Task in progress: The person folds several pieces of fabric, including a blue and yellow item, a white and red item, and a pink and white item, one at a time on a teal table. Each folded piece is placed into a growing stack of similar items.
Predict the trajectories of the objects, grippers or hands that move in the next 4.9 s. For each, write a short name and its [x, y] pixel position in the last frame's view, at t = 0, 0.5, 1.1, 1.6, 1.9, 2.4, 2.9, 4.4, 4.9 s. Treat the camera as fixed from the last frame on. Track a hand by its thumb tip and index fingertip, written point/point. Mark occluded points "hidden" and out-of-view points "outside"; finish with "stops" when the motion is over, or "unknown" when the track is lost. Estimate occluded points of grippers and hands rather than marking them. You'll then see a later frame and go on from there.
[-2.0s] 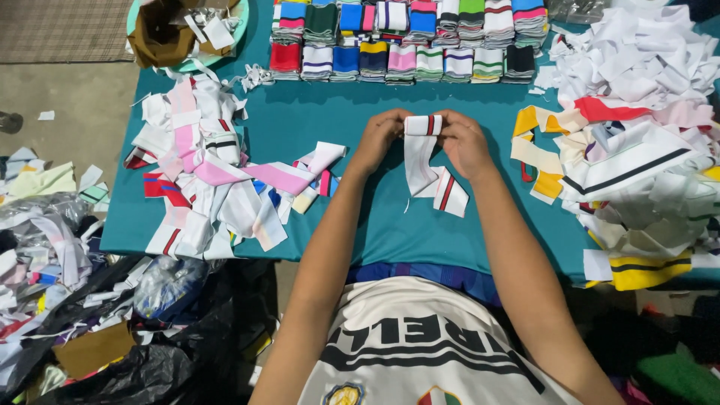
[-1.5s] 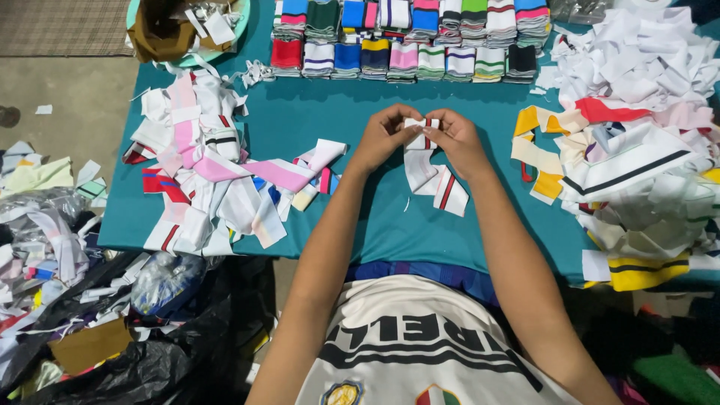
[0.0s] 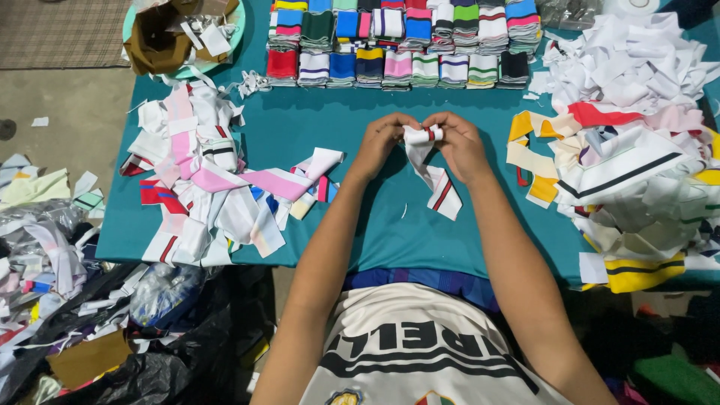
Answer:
white fabric strip with red stripe: [420, 144] [426, 130] [432, 125] [422, 133] [421, 140] [419, 141] [422, 139] [420, 137] [417, 131]
left hand: [406, 126]/[421, 122] [429, 142]/[422, 107] [422, 132]/[422, 110] [416, 129]/[418, 122] [410, 127]/[416, 123] [417, 130]/[414, 111] [420, 130]/[418, 127] [417, 134]/[418, 121] [412, 124]/[416, 123]
right hand: [435, 130]/[426, 120] [433, 122]/[433, 115] [442, 116]/[446, 110] [424, 128]/[424, 117] [428, 129]/[428, 123] [421, 129]/[423, 117] [425, 127]/[426, 122] [438, 121]/[428, 114] [425, 123]/[420, 122]

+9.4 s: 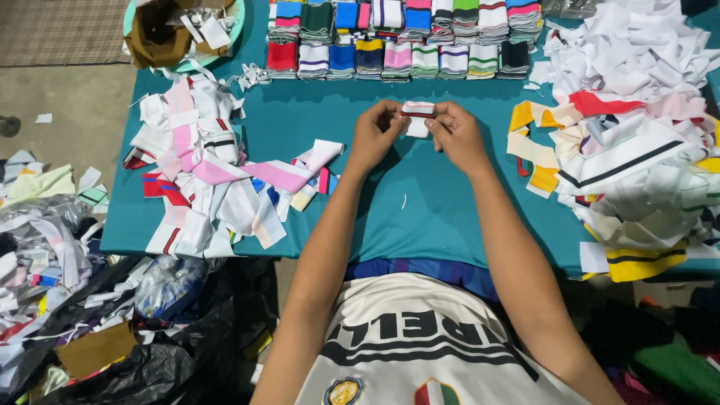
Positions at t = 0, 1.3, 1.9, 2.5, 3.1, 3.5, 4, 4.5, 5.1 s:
white fabric strip with red stripe: [417, 114] [342, 48] [344, 45] [341, 51] stops
pink and white fabric strip: [251, 170] [251, 170] [251, 170] [252, 171] [312, 144] [336, 134] [390, 125] [407, 131] [436, 124]
left hand: [409, 117]/[407, 111] [335, 51]/[331, 52] [351, 70]/[351, 54] [328, 149]/[319, 140] [427, 112]/[427, 105] [421, 129]/[414, 102] [414, 120]/[395, 128] [418, 121]/[412, 134] [410, 134]/[402, 132]
right hand: [428, 120]/[427, 113] [428, 124]/[425, 120] [428, 126]/[424, 123] [423, 128]/[421, 121] [438, 113]/[431, 111] [476, 94]/[468, 91] [515, 88]/[513, 92] [425, 125]/[420, 112] [530, 95]/[529, 96]

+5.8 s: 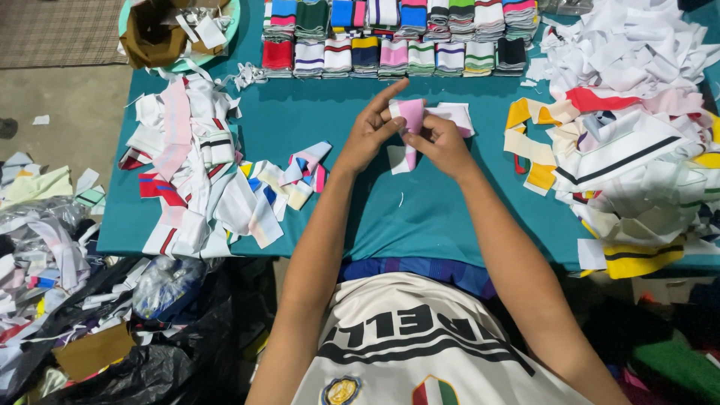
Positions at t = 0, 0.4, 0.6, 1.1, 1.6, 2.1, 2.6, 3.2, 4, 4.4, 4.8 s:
pink and white fabric strip: [409, 117] [389, 113] [400, 120] [422, 113] [421, 122] [427, 120] [390, 153] [395, 162] [426, 147] [417, 146] [420, 135]
left hand: [401, 118]/[401, 76] [352, 92]/[342, 75] [356, 90]/[361, 87] [414, 131]/[414, 132] [357, 99]/[368, 128] [418, 133]/[419, 120] [396, 117]/[399, 117] [406, 121]/[409, 123] [402, 114]/[411, 119] [419, 128]/[420, 130] [416, 128]/[417, 129]
right hand: [403, 137]/[406, 133] [425, 145]/[407, 143] [443, 138]/[426, 143] [470, 92]/[459, 86] [506, 83]/[510, 63] [434, 118]/[419, 94] [443, 106]/[438, 130] [418, 125]/[418, 123] [450, 100]/[451, 102] [425, 119]/[424, 117] [420, 120]/[421, 119]

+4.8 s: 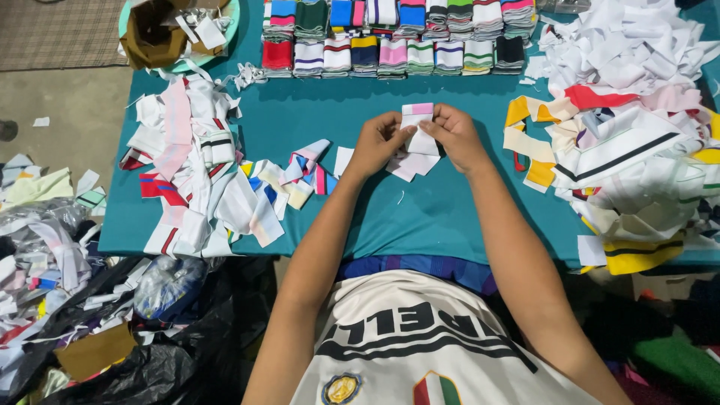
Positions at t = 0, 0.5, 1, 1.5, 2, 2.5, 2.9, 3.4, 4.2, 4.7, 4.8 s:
left hand: [414, 128]/[414, 129] [410, 130]/[413, 125] [398, 127]/[415, 125] [413, 133]/[414, 121] [410, 124]/[409, 120] [415, 130]/[412, 122] [409, 123]/[408, 120] [397, 127]/[410, 121] [407, 126]/[405, 120] stops
right hand: [418, 119]/[419, 118] [417, 126]/[420, 122] [431, 127]/[421, 126] [417, 123]/[412, 119] [417, 120]/[413, 126] [420, 120]/[414, 121] [414, 121]/[412, 121] [422, 125]/[416, 123] [421, 118]/[413, 104] [413, 123]/[410, 122] [412, 125]/[407, 120]

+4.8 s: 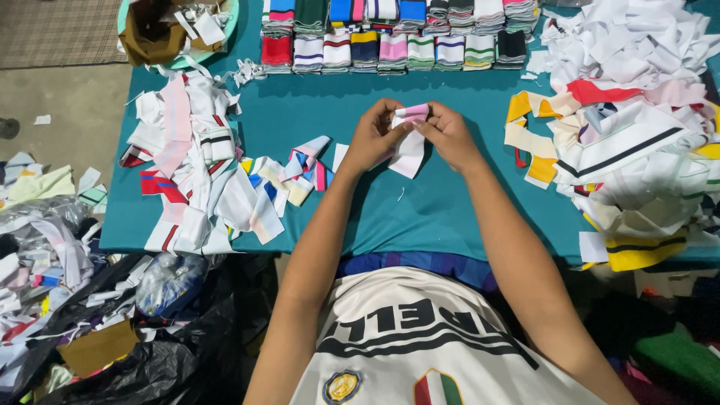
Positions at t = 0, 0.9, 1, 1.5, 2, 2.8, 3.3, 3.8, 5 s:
left hand: [411, 123]/[407, 112] [395, 121]/[407, 120] [393, 115]/[407, 117] [409, 120]/[410, 108] [406, 121]/[405, 118] [408, 124]/[414, 112] [415, 126]/[415, 117] [405, 125]/[408, 120] [409, 116]/[407, 117]
right hand: [413, 121]/[408, 117] [426, 122]/[418, 116] [425, 121]/[416, 115] [413, 121]/[406, 118] [415, 115]/[412, 114] [429, 111]/[419, 106] [420, 112]/[417, 112] [414, 118]/[414, 113] [409, 120]/[408, 117]

